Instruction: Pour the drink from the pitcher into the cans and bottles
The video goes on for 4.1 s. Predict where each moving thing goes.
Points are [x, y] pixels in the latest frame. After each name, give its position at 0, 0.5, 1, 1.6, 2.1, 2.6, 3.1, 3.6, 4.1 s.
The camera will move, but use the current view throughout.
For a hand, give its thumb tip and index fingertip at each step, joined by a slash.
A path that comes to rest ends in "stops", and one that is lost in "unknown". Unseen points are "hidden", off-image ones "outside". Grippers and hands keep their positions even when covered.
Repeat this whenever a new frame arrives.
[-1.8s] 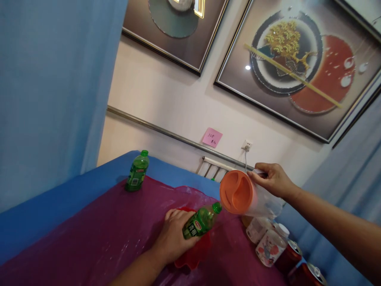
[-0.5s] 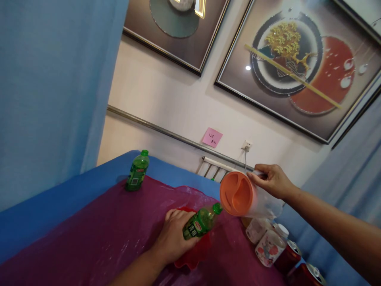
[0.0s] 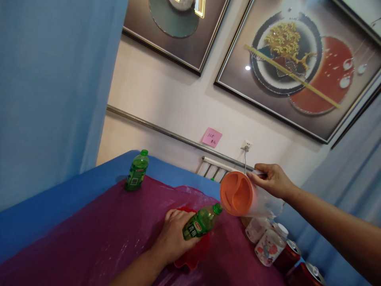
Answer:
green plastic bottle: [201, 222] [201, 222] [201, 222] [201, 223] [201, 222] [197, 219] [196, 215] [198, 215] [227, 222]
clear pitcher with orange lid: [249, 196] [248, 196] [249, 196] [248, 196] [246, 198] [238, 204] [228, 205] [237, 199] [237, 199]
left hand: [197, 240]/[199, 220] [197, 241]/[199, 220] [196, 241]/[198, 220] [197, 240]/[199, 221] [196, 242]/[198, 219] [196, 229]/[194, 209] [196, 225]/[192, 207] [198, 226]/[192, 207] [200, 227]/[197, 208]
right hand: [247, 176]/[265, 180] [247, 176]/[264, 180] [247, 176]/[265, 181] [247, 176]/[264, 180] [247, 178]/[264, 183] [258, 185]/[259, 200] [251, 202]/[247, 213] [210, 247]/[215, 220] [217, 237]/[225, 218]

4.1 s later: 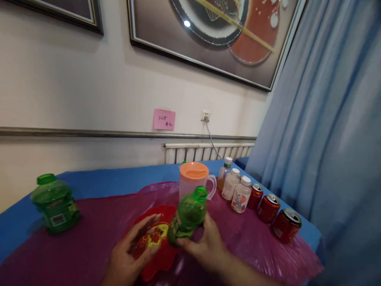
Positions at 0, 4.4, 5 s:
green plastic bottle: [189, 216] [256, 212] [256, 212]
green plastic bottle: [57, 205] [93, 200] [133, 196]
left hand: [157, 242]/[154, 218] [106, 197]/[102, 194] [147, 203]/[134, 193]

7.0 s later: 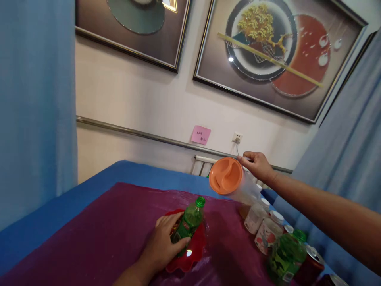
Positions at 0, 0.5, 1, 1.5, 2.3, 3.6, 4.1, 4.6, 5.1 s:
clear pitcher with orange lid: [234, 182] [230, 183] [228, 184] stops
right hand: [237, 158]/[251, 166] [230, 161]/[244, 166] [225, 162]/[240, 165] [224, 163]/[239, 166] stops

